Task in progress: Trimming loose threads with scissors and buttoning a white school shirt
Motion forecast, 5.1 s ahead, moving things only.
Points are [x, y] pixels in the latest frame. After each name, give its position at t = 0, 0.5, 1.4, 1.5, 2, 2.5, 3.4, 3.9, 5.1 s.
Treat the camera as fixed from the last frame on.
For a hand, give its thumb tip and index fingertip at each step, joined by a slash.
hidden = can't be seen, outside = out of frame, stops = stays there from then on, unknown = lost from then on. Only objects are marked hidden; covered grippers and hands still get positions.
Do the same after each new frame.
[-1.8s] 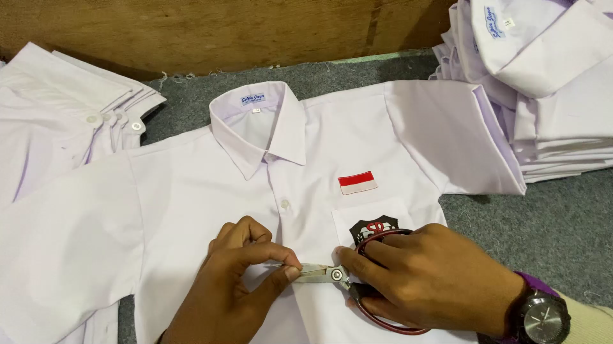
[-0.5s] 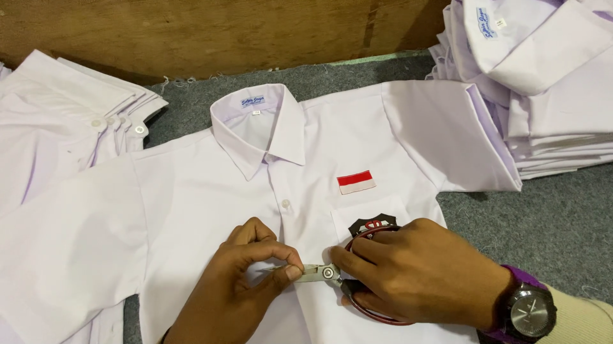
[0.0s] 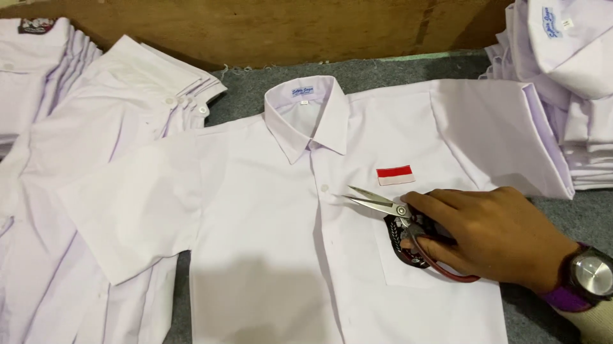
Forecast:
red-handled scissors: [410, 220] [409, 221] [426, 258] [426, 259] [425, 271] [423, 270] [424, 269] [413, 268] [416, 271]
right hand: [416, 241]/[410, 198] [415, 243]/[409, 200] [437, 266]/[395, 274] [437, 269]/[400, 279] [430, 276]/[415, 304] [427, 277]/[422, 307] [436, 271]/[417, 272] [420, 298]/[419, 250] [434, 308]/[419, 255]

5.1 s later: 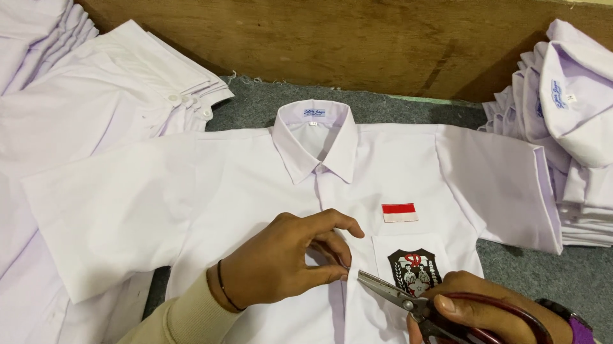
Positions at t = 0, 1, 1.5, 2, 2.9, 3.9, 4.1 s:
red-handled scissors: [428, 312] [430, 316] [434, 315] [449, 320] [450, 287] [444, 293] [444, 291]
white short-sleeved school shirt: [321, 227] [326, 226] [327, 224] [330, 220] [330, 222] [344, 254] [344, 254]
left hand: [348, 277]/[360, 240] [344, 286]/[364, 256] [354, 284]/[358, 267] [351, 282]/[354, 260] [357, 297]/[360, 286] unknown
right hand: outside/[436, 296] outside/[439, 301] [441, 338]/[439, 318] [450, 335]/outside [461, 302]/[422, 306] [448, 302]/[418, 308] [446, 301]/[417, 305]

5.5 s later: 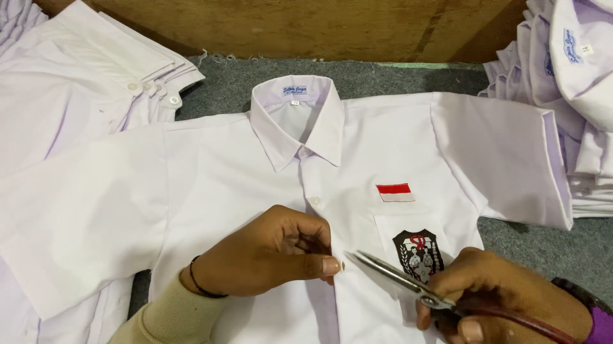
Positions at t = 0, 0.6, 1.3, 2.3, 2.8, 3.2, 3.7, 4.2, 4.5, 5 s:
red-handled scissors: [444, 306] [442, 316] [444, 311] [438, 315] [440, 315] [441, 317] [444, 316] [443, 316] [439, 313] [428, 312]
left hand: [339, 268]/[328, 272] [341, 269]/[330, 273] [343, 268]/[333, 273] [341, 271]/[328, 275] [340, 270]/[329, 272] [340, 270]/[321, 270] [340, 268]/[328, 271] [342, 274]/[341, 269] [349, 278]/[340, 270] [352, 281]/[338, 277]
right hand: [461, 329]/[422, 332] [450, 332]/outside [448, 330]/outside [454, 334]/[420, 302] [441, 337]/outside [444, 338]/outside [448, 335]/outside [448, 335]/outside [443, 329]/outside [428, 320]/outside

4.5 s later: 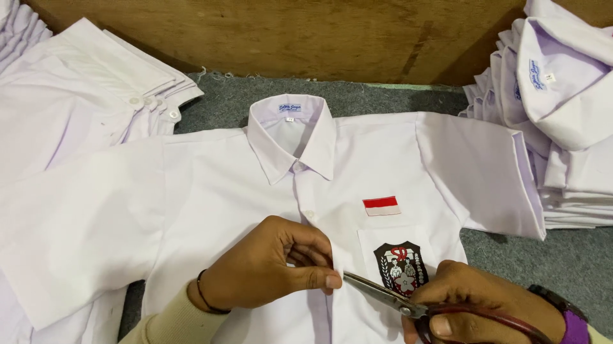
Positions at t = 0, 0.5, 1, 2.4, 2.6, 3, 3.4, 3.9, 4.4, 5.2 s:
red-handled scissors: [425, 314] [416, 314] [413, 315] [426, 317] [426, 316] [421, 316] [418, 316] [415, 316] [416, 318] [435, 311]
left hand: [342, 285]/[333, 277] [345, 287]/[331, 284] [343, 290]/[335, 288] [338, 291]/[331, 283] [340, 291]/[331, 282] [336, 301]/[336, 280] [338, 301]/[333, 280] [342, 301]/[335, 281] [339, 301]/[336, 281] [334, 283]/[319, 286]
right hand: [429, 328]/outside [415, 320]/outside [411, 320]/outside [435, 321]/[416, 340] [430, 323]/outside [432, 325]/[417, 321] [418, 322]/outside [416, 318]/outside [419, 323]/outside [444, 323]/outside

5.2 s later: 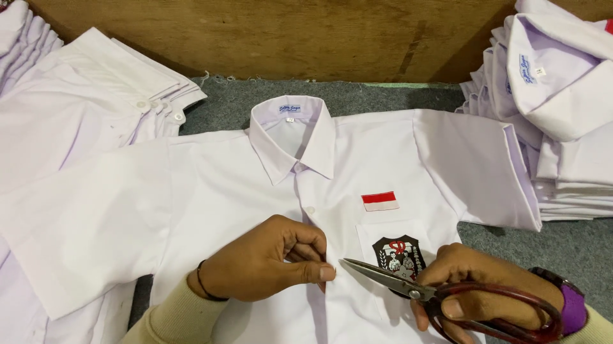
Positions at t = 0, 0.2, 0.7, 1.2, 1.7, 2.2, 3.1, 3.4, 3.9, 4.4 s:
red-handled scissors: [433, 299] [433, 298] [419, 304] [429, 298] [430, 304] [436, 315] [424, 317] [429, 313] [427, 311] [416, 306]
left hand: [336, 275]/[321, 278] [333, 269]/[316, 277] [329, 270]/[321, 275] [332, 265]/[330, 271] [334, 266]/[326, 276] [331, 272]/[329, 275] [328, 276]/[322, 233] [335, 283]/[328, 234] [340, 286]/[330, 240] [341, 291]/[334, 260]
right hand: [440, 309]/[425, 334] [444, 305]/[420, 322] [437, 307]/[421, 331] [443, 313]/[421, 333] [447, 316]/[427, 336] [448, 321]/[423, 335] [427, 324]/[424, 337] [431, 328]/[415, 336] [430, 325]/[422, 339] [422, 322]/[415, 337]

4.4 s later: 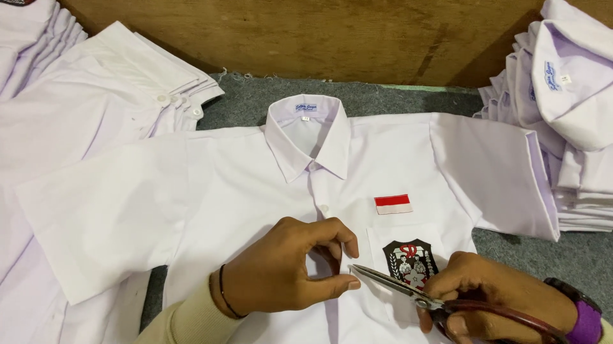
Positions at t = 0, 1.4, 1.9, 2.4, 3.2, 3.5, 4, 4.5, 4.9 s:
red-handled scissors: [441, 307] hidden hidden outside outside stops
white short-sleeved school shirt: [321, 221] [314, 232] [317, 237] [319, 239] [323, 229] stops
left hand: [357, 290]/[351, 258] [351, 288]/[357, 253] [330, 277]/[362, 257] [341, 281]/[335, 278] [346, 289]/[337, 269] [333, 283]/[322, 268] [335, 276]/[328, 268] [336, 287]/[330, 280] [337, 288]/[340, 277]

